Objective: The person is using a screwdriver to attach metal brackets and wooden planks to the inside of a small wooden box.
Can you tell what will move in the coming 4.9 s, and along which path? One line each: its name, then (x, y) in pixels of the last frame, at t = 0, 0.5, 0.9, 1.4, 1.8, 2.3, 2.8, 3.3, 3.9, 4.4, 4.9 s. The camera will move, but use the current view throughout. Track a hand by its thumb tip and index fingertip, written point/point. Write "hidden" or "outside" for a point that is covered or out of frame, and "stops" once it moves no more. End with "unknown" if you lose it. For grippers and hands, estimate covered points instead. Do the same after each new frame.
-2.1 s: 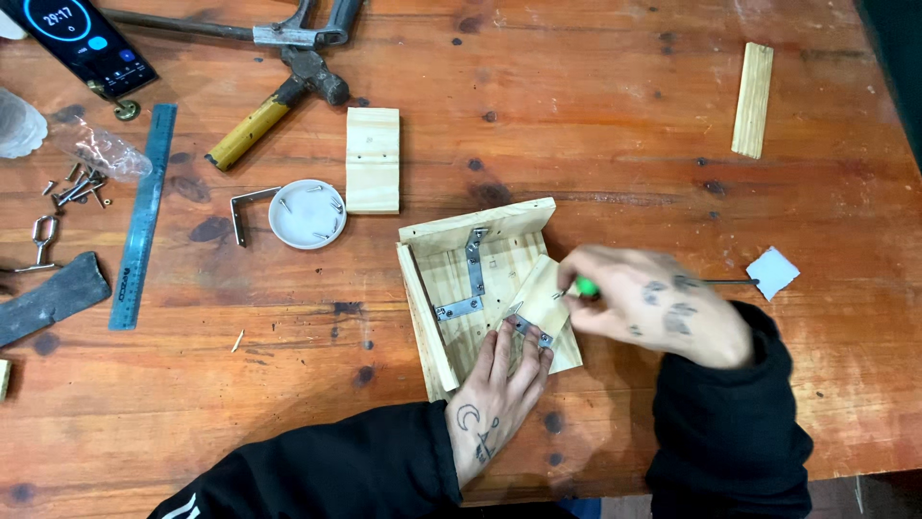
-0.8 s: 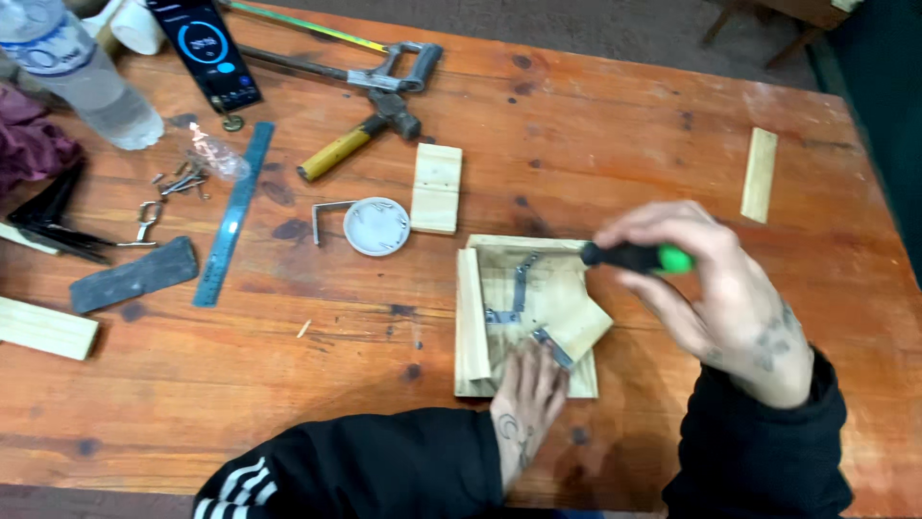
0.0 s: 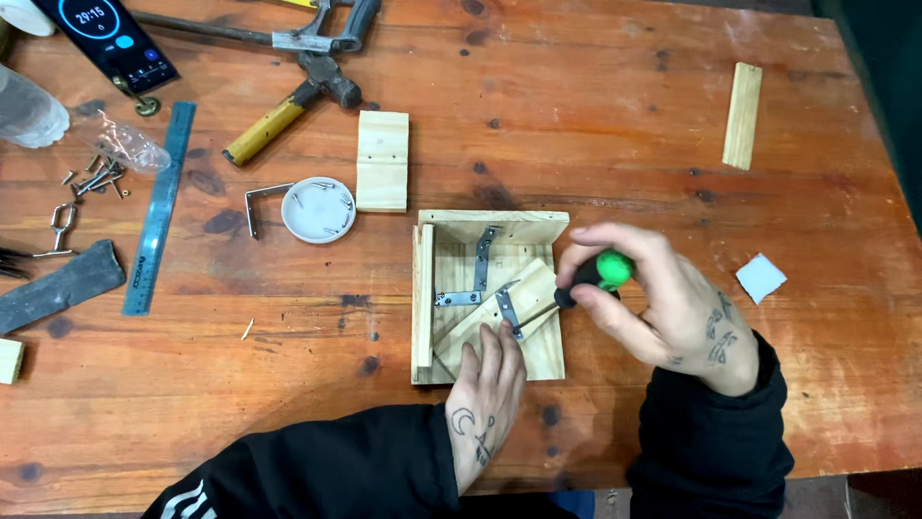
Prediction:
green and black screwdriver: (575, 290) (580, 290) (591, 294) (597, 303) (580, 317) (578, 307) (593, 331) (587, 318) (582, 302) (566, 336) (568, 341)
long pine plank with two holes: (498, 314) (501, 319) (503, 318) (501, 318) (500, 316) (503, 319) (521, 309) stops
left hand: (516, 374)/(514, 333) (520, 379)/(513, 341) (519, 377)/(513, 337) (518, 378)/(514, 335) (519, 377)/(515, 339) (503, 396)/(509, 361) (579, 352)/(580, 335) (578, 330)/(578, 297) (577, 326)/(555, 301) (590, 342)/(551, 315) (587, 362)/(553, 315)
right hand: (582, 292)/(582, 234) (582, 294)/(584, 247) (594, 295)/(602, 244) (570, 299)/(588, 296) (561, 317)/(562, 303) (588, 304)/(565, 276) (613, 363)/(556, 294) (637, 304)/(589, 285) (569, 312)/(575, 267) (584, 326)/(567, 311) (576, 344)/(561, 334)

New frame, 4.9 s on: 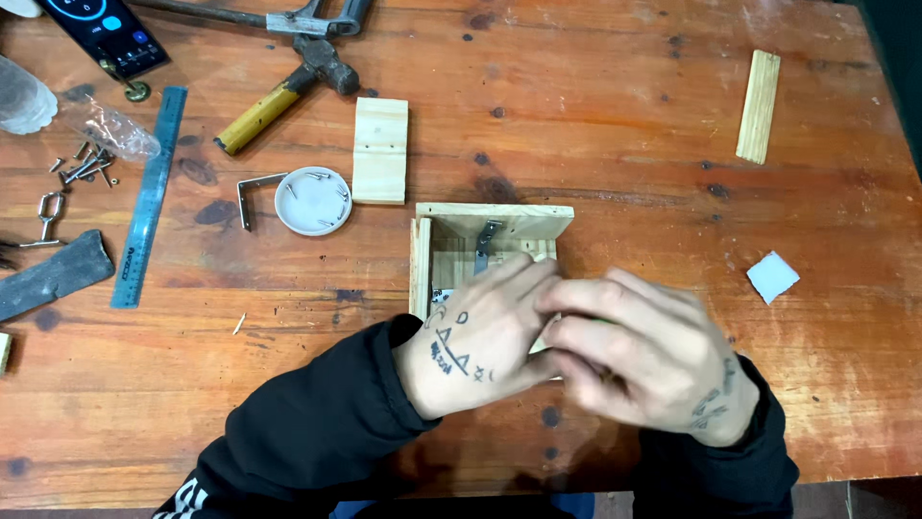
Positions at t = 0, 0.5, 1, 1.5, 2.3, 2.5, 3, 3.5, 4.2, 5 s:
green and black screwdriver: (565, 343) (586, 339) (581, 341) (571, 336) (568, 333) (580, 331) (587, 339) (593, 326) (584, 326) (583, 323)
left hand: (584, 366)/(550, 314) (588, 356)/(564, 316) (578, 345)/(558, 320) (593, 358)/(587, 304) (584, 343)/(559, 330) (592, 351)/(571, 314) (582, 357)/(596, 322) (514, 315)/(522, 316) (498, 319)/(504, 331) (501, 320)/(506, 315)
right hand: (572, 347)/(557, 336) (602, 338)/(574, 313) (592, 343)/(579, 314) (580, 356)/(583, 337) (579, 345)/(576, 319) (616, 345)/(586, 331) (594, 366)/(589, 349) (618, 334)/(605, 326) (592, 338)/(589, 315) (562, 363)/(577, 318)

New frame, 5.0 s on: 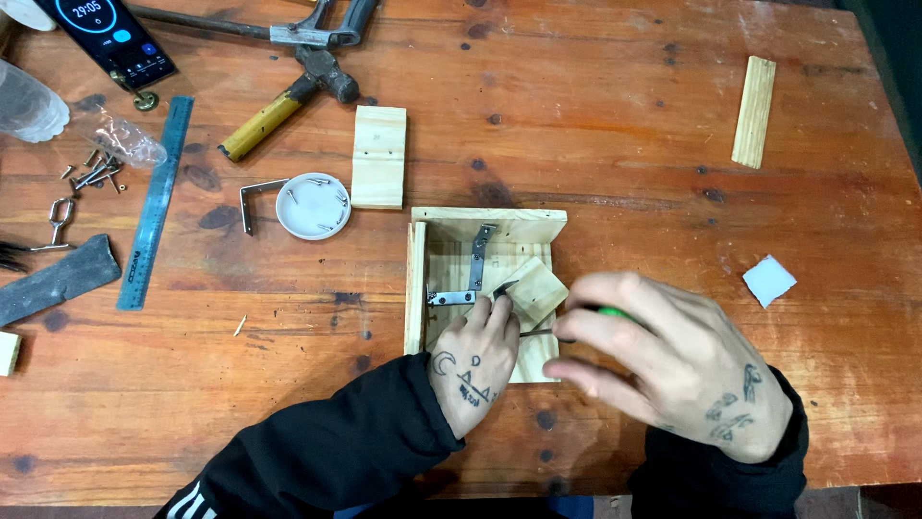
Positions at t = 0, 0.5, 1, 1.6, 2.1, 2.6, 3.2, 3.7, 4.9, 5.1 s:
green and black screwdriver: (573, 324) (572, 312) (554, 332) (559, 338) (615, 285) (584, 272) (581, 274) (583, 274) (592, 300) (603, 297)
metal L-bracket: (503, 296) (505, 307) (506, 306) (505, 305) (501, 291) (497, 293) (491, 295) (485, 303) (499, 318) (500, 318)
left hand: (499, 324)/(505, 320) (490, 335)/(494, 327) (494, 334)/(491, 335) (497, 334)/(492, 330) (509, 332)/(511, 320) (503, 321)/(498, 341) (504, 324)/(504, 338) (505, 329)/(501, 341) (506, 377)/(515, 332) (504, 375)/(513, 332)
right hand: (554, 364)/(568, 319) (612, 332)/(575, 316) (556, 366)/(568, 337) (546, 405)/(571, 354) (651, 287)/(657, 266) (581, 290)/(582, 247) (579, 288)/(583, 257) (579, 289)/(584, 253) (560, 320)/(584, 273) (566, 318)/(594, 275)

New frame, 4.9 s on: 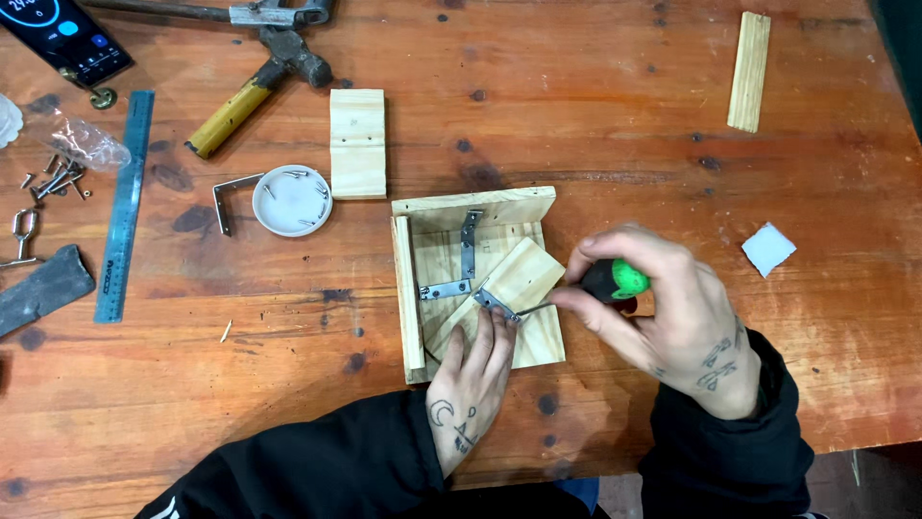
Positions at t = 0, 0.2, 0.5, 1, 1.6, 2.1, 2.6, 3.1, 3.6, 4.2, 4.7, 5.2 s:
green and black screwdriver: (591, 285) (602, 282) (596, 285) (594, 295) (602, 296) (599, 281) (582, 298) (576, 304) (589, 299) (598, 287) (603, 282) (602, 278)
left hand: (506, 363)/(513, 318) (503, 362)/(510, 318) (506, 362)/(512, 317) (503, 362)/(509, 317) (501, 359)/(509, 317) (502, 358)/(514, 318) (500, 360)/(515, 318) (503, 361)/(519, 318) (507, 364)/(520, 316) (524, 382)/(526, 310) (524, 374)/(527, 310) (524, 368)/(528, 312)
right hand: (558, 308)/(581, 258) (564, 306)/(592, 258) (562, 301)/(588, 254) (607, 289)/(596, 256) (593, 299)/(613, 254) (603, 282)/(605, 254) (597, 303)/(587, 263) (565, 302)/(581, 279) (558, 319)/(591, 269) (605, 284)/(614, 252) (602, 264)/(608, 241) (590, 272)/(605, 247)

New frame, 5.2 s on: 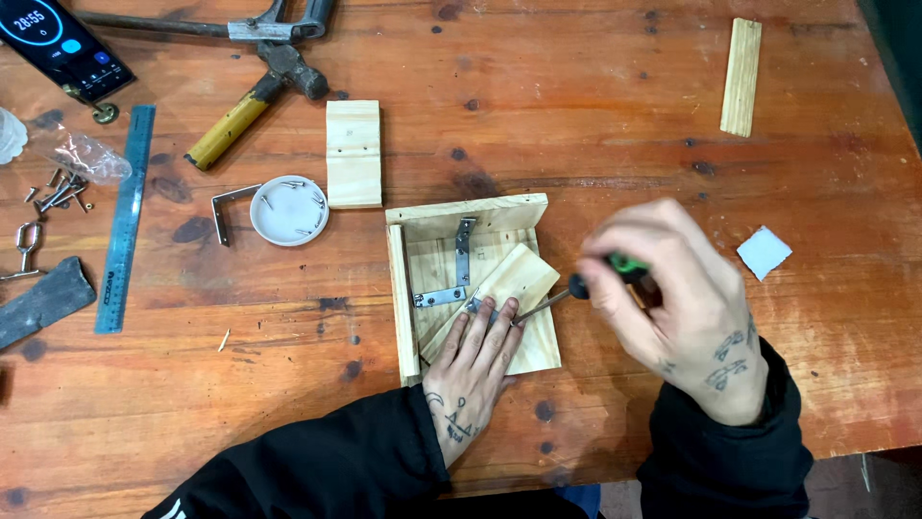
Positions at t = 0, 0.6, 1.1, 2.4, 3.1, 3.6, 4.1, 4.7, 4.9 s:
green and black screwdriver: (588, 283) (605, 303) (599, 294) (588, 330) (548, 287) (559, 341) (561, 324) (566, 299) (594, 283)
long pine plank with two holes: (493, 306) (489, 307) (489, 306) (479, 324) (479, 325) (474, 334) (466, 331) (479, 322) (485, 316)
metal L-bracket: (486, 310) (491, 316) (485, 312) (478, 324) (485, 322) (459, 339) (326, 245) (246, 188) (243, 187)
left hand: (520, 373)/(522, 317) (500, 365)/(520, 328) (506, 369)/(507, 335) (301, 193)/(287, 201) (352, 227)/(337, 214) (478, 321)/(454, 302) (176, 156)/(173, 159) (222, 179)/(211, 184) (240, 194)/(212, 190)
right hand: (575, 277)/(590, 252) (538, 313)/(542, 293) (503, 330)/(522, 327) (545, 336)/(536, 308) (485, 308)/(478, 300) (504, 332)/(499, 311) (509, 310)/(499, 296) (526, 309)/(518, 282) (531, 308)/(516, 258)

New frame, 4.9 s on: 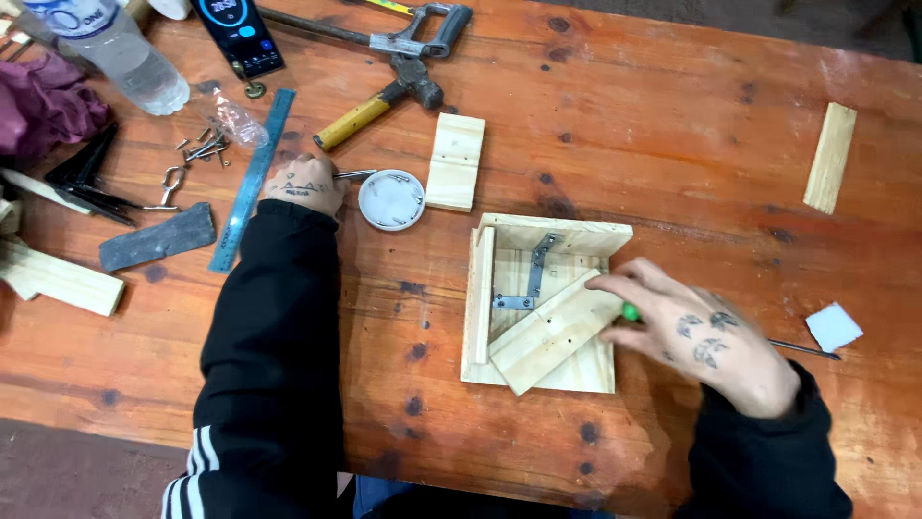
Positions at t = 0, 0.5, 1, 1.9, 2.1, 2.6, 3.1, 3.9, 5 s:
green and black screwdriver: (670, 320) (650, 335) (741, 289) (617, 126) (597, 119) (603, 168) (648, 266) (678, 337) (905, 373)
long pine plank with two holes: (556, 330) (554, 342) (638, 278) (533, 176) (517, 167) (505, 151) stops
left hand: (346, 180)/(321, 172) (436, 217)/(433, 199) (443, 210)/(442, 204) (468, 237)/(468, 233) (470, 239)/(470, 236) (472, 244)/(473, 237) (463, 241)/(475, 240) (432, 328)/(430, 293) (534, 305)/(541, 296)
right hand: (602, 331)/(596, 283) (596, 358)/(571, 296) (695, 332)/(701, 247) (574, 154)/(536, 142) (554, 151)/(511, 140) (570, 186)/(570, 165) (611, 278)/(606, 250) (647, 354)/(639, 310) (849, 313)/(876, 309)

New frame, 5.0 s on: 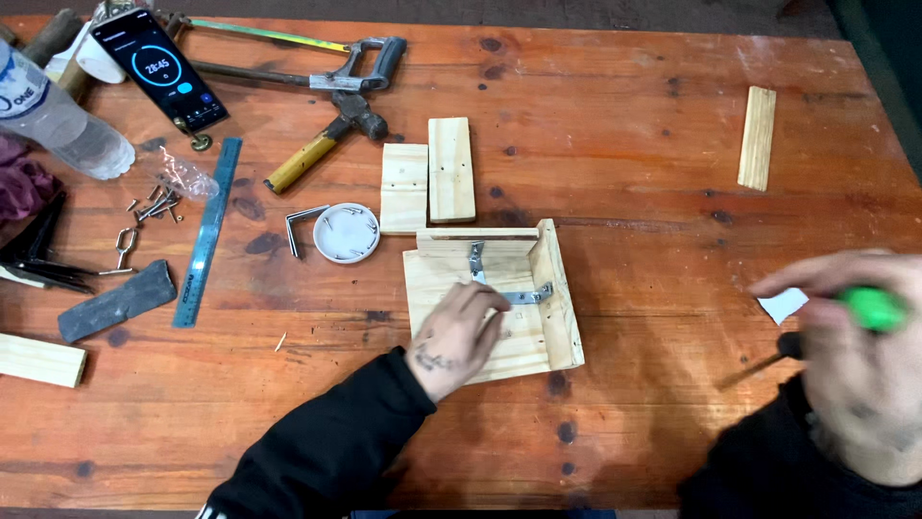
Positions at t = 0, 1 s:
green and black screwdriver: (821, 332) (590, 241)
left hand: (495, 313)/(501, 303) (511, 296)/(510, 293)
right hand: (768, 283)/(791, 276) (554, 235)/(596, 215)

